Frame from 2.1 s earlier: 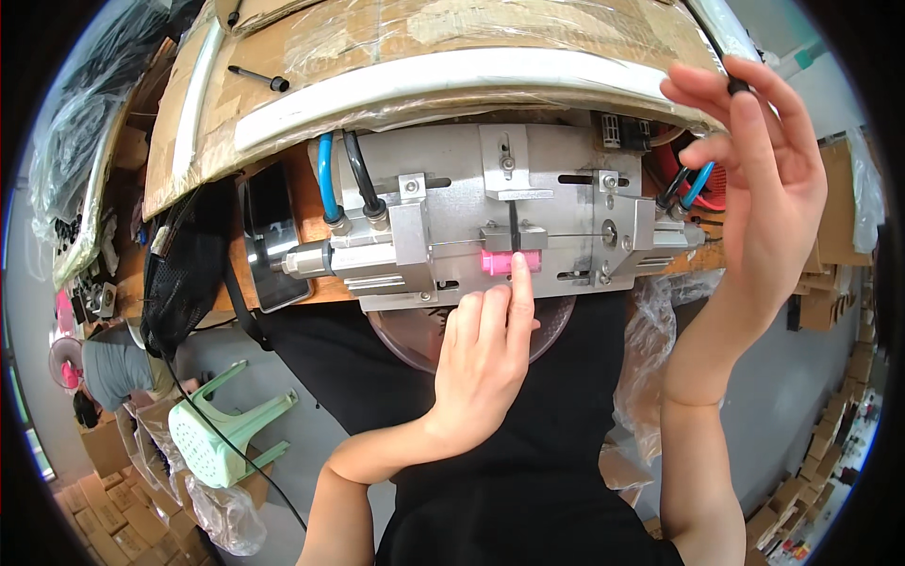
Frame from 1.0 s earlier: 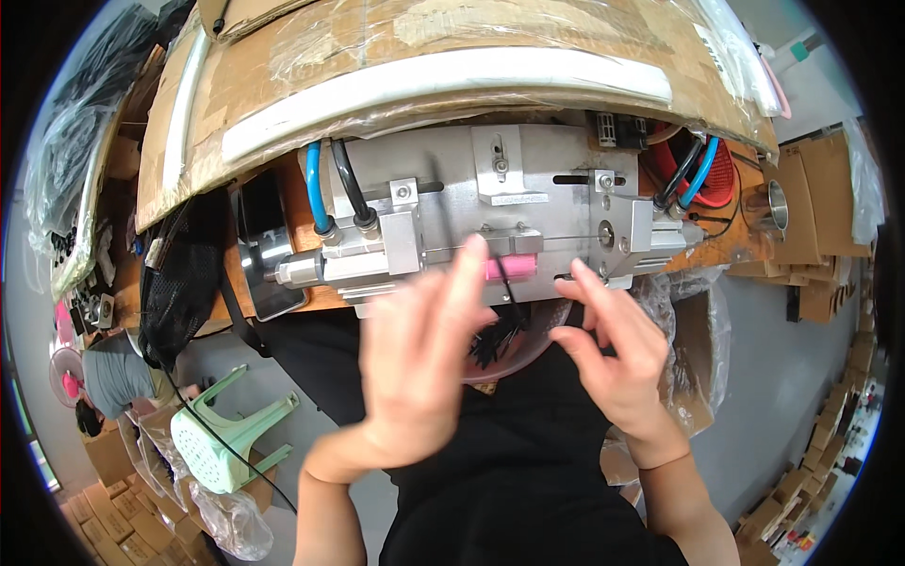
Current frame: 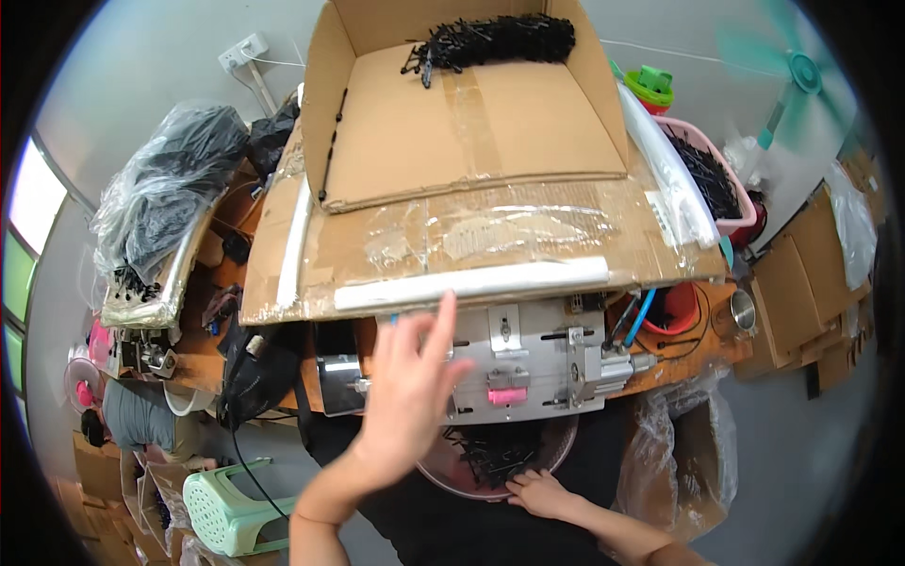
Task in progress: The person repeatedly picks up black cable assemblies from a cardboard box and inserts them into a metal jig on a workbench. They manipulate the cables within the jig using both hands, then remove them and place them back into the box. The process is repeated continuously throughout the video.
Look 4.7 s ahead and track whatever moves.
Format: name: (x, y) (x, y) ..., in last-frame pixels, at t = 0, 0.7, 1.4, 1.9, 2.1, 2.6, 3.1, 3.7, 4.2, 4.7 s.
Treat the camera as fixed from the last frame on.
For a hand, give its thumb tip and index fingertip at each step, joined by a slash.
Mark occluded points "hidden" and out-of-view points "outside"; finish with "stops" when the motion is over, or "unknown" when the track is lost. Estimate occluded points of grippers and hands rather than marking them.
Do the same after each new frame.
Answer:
bundle of black cable ties: (495, 42) (501, 50) (500, 46) (493, 51) (493, 49) (467, 92) (474, 156) (468, 143) stops
black cable tie: hidden hidden hidden hidden hidden hidden hidden (369, 265) (369, 265) (411, 280)
left hand: (460, 368)/(453, 294) (389, 58)/(384, 60) (449, 9)/(421, 29) unknown
right hand: (508, 501)/(511, 488) (553, 3)/(568, 6) (516, 13)/(544, 22) (505, 8)/(530, 26) (510, 5)/(524, 30) (478, 34)/(481, 60) (512, 73)/(524, 80) (514, 96)/(516, 88) (536, 194)/(559, 194) (562, 233)/(570, 228)

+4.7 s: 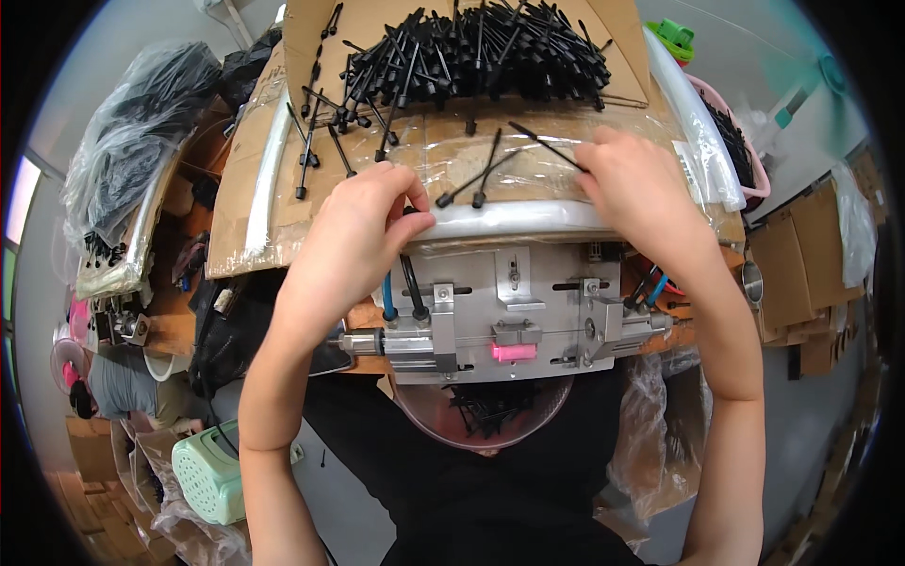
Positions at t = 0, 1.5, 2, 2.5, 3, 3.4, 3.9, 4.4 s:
bundle of black cable ties: (474, 59) (474, 59) (474, 59) (474, 59) (474, 59) (474, 59) (477, 64) (486, 83)
black cable tie: (410, 211) (525, 345) hidden hidden hidden hidden hidden hidden
black cable tie: (549, 147) (553, 352) (517, 350) hidden hidden hidden hidden hidden
black cable tie: (474, 178) (474, 178) (406, 179) (522, 329) (519, 340) hidden hidden hidden
black cable tie: (488, 167) (488, 167) (488, 167) (528, 264) (556, 344) (517, 346) hidden hidden
left hand: (425, 222)/(412, 205) (455, 291)/(480, 244) (371, 215)/(380, 199) (517, 396)/(524, 349) (501, 407)/(505, 349) (476, 410)/(477, 351) (498, 47)/(494, 13) (487, 123)/(489, 82)
right hand: (586, 170)/(595, 165) (531, 403)/(550, 358) (529, 374)/(522, 327) (492, 62)/(486, 62) (543, 396)/(551, 357) (516, 398)/(516, 351) (529, 33)/(512, 11) (579, 97)/(549, 55)

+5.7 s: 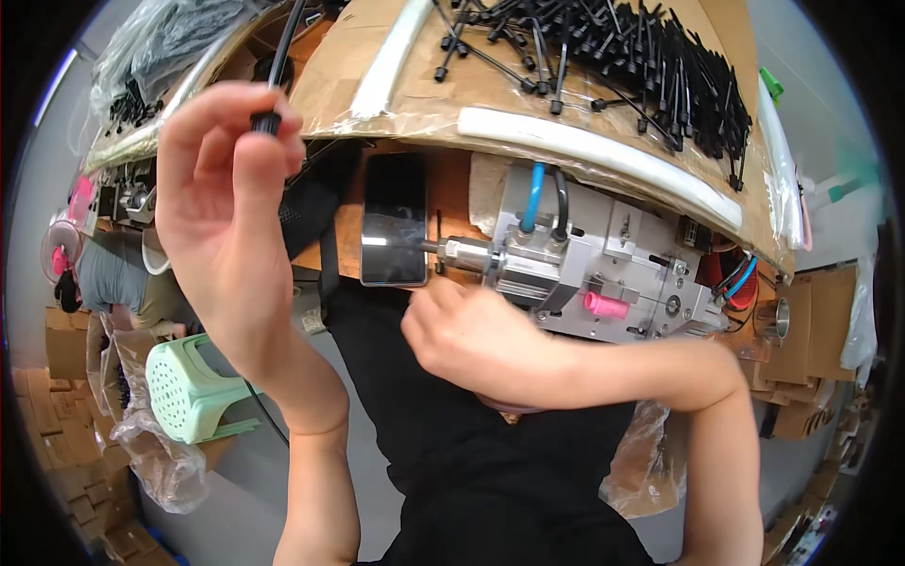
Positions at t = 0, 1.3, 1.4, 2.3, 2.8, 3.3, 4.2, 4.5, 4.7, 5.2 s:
black cable tie: (283, 54) (513, 171) (506, 173) (596, 285) (608, 305) hidden hidden hidden hidden hidden
black cable tie: hidden (735, 159) (735, 159) (842, 246) (640, 317) (616, 301) hidden hidden hidden hidden
black cable tie: hidden (636, 111) (636, 111) (636, 111) (636, 111) (612, 135) (611, 289) (601, 320) hidden hidden
black cable tie: hidden hidden hidden hidden hidden hidden (806, 310) (616, 313) (598, 303) hidden
black cable tie: hidden hidden hidden hidden hidden (661, 114) (661, 114) (651, 127) (646, 134) (615, 289)
left hand: (266, 135)/(271, 81) (533, 270)/(492, 230) (527, 268)/(487, 230) (572, 353)/(605, 304) (653, 220)/(674, 164) (609, 149)/(608, 129) (574, 357)/(613, 308) (647, 135)/(646, 115) (630, 143)/(633, 128) (572, 363)/(608, 308)
right hand: (450, 329)/(443, 306) (752, 266)/(757, 268) (757, 244)/(762, 250) (839, 302)/(838, 251) (610, 366)/(642, 323) (613, 349)/(629, 307) (805, 341)/(803, 301) (590, 363)/(623, 325) (575, 354)/(605, 313) (625, 372)/(662, 333)

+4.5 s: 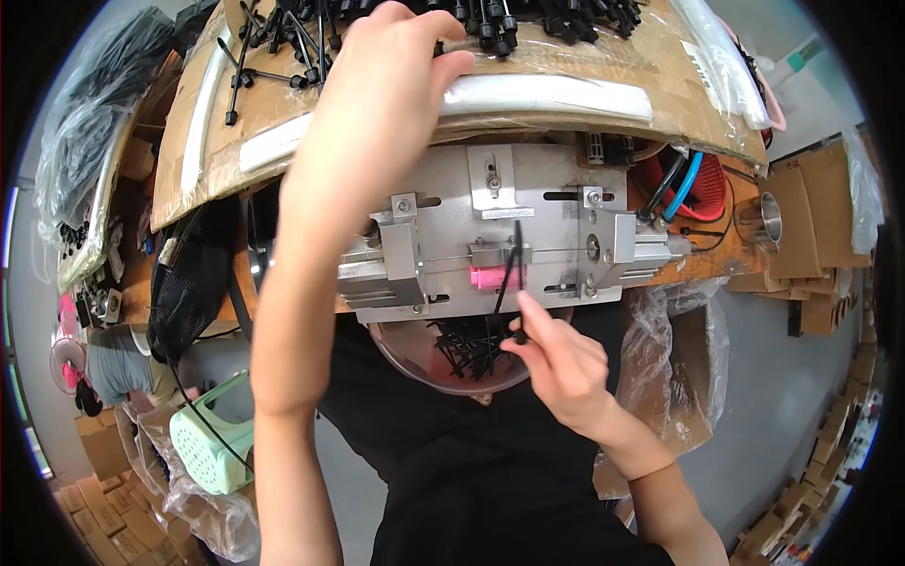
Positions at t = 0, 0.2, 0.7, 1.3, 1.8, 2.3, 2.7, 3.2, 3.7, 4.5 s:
black cable tie: (520, 276) (501, 268) hidden hidden hidden hidden hidden hidden hidden hidden
black cable tie: (437, 47) (428, 58) (504, 251) hidden hidden hidden hidden hidden hidden hidden
black cable tie: hidden hidden hidden hidden (408, 137) (505, 248) hidden hidden hidden hidden
black cable tie: hidden hidden hidden hidden hidden (784, 145) (508, 273) (497, 271) hidden hidden
black cable tie: hidden hidden hidden hidden hidden hidden hidden (453, 85) (500, 253) hidden
black cable tie: hidden hidden hidden hidden hidden hidden hidden hidden (578, 29) (503, 270)
black cable tie: (413, 40) (413, 40) (413, 40) (413, 40) (413, 40) (413, 40) (413, 40) (413, 40) (413, 40) (441, 44)
left hand: (457, 56)/(453, 34) (435, 77)/(438, 58) (492, 342)/(506, 274) (461, 9)/outside (406, 247)/(416, 180) (492, 335)/(509, 272) (546, 52)/(542, 42) (464, 111)/(454, 77) (480, 345)/(500, 278) (408, 80)/(418, 72)
right hand: (510, 339)/(523, 292) (497, 331)/(503, 281) (552, 343)/(586, 286) (525, 39)/(526, 23) unknown

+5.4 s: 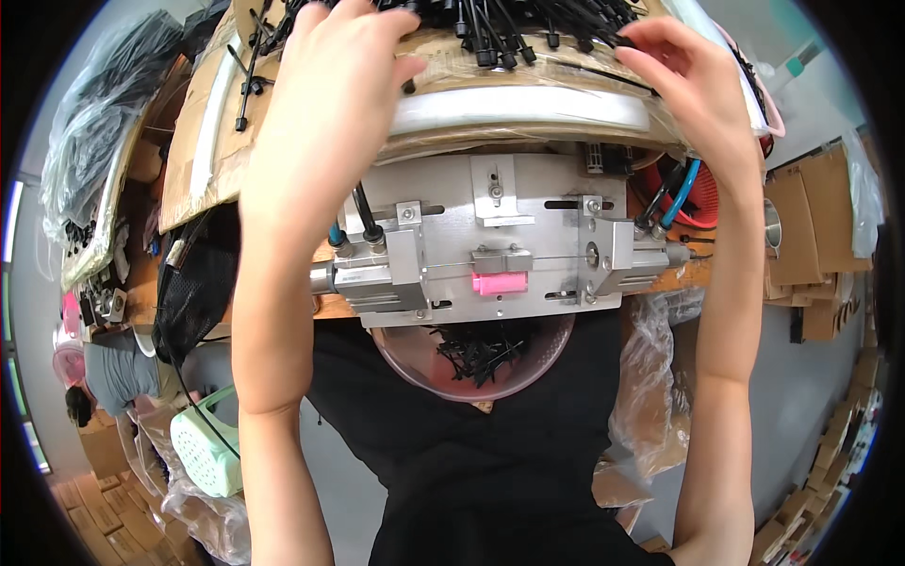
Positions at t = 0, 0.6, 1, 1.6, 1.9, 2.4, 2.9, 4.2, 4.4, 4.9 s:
black cable tie: hidden (444, 91) (354, 138) (501, 255) (504, 288) hidden hidden hidden hidden hidden
black cable tie: hidden (515, 126) (486, 209) (486, 209) (486, 209) (486, 209) (511, 199) hidden hidden hidden
black cable tie: hidden (573, 65) (625, 90) (733, 166) (516, 288) (500, 250) hidden hidden hidden hidden
black cable tie: hidden hidden hidden hidden hidden hidden (531, 47) (503, 255) (503, 276) hidden
black cable tie: hidden hidden hidden hidden hidden hidden hidden (708, 222) (545, 278) (506, 272)
left hand: (420, 41)/(422, 15) (445, 108)/(442, 76) (372, 243)/(372, 189) (488, 341)/(507, 278) (438, 370)/(456, 296) (384, 351)/(378, 279) (505, 32)/(516, 18) (505, 334)/(512, 275) (493, 354)/(485, 287) (438, 349)/(420, 275)
right hand: (622, 52)/(623, 39) (617, 53)/(608, 34) (712, 46)/(708, 25) (680, 259)/(700, 236) (510, 347)/(514, 296) (495, 318)/(483, 271) (492, 262)/(483, 238) (650, 311)/(683, 286) (537, 336)/(545, 289) (505, 341)/(502, 282)

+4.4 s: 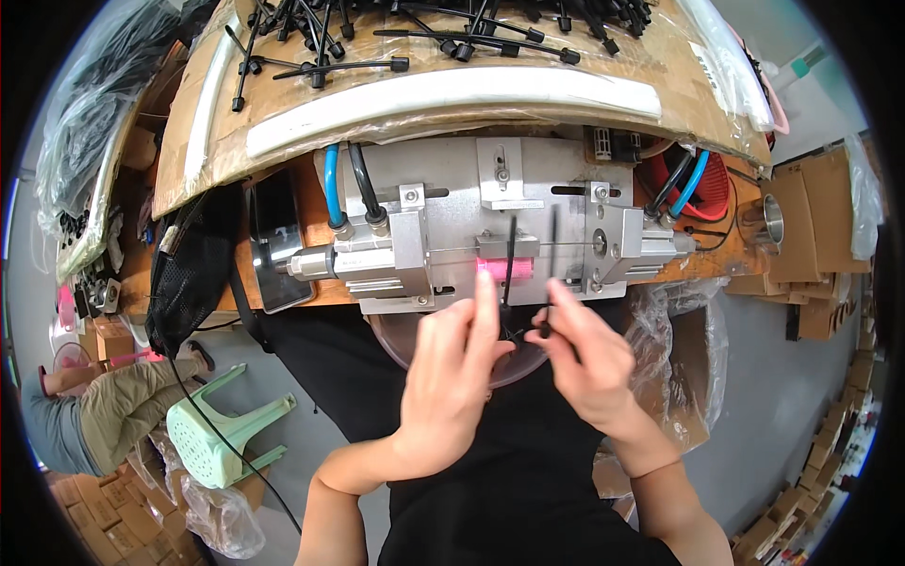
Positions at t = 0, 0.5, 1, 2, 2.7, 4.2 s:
black cable tie: (552, 266) (512, 259) hidden hidden hidden hidden
left hand: (497, 344)/(491, 275) (440, 339)/(423, 262) (351, 275)/(331, 200) (396, 34)/(415, 13) (343, 62)/(342, 47) (373, 66)/(369, 39)
right hand: (542, 326)/(553, 278) (509, 330)/(510, 269) (384, 29)/(383, 19) (540, 5)/outside outside (773, 30)/(763, 23)

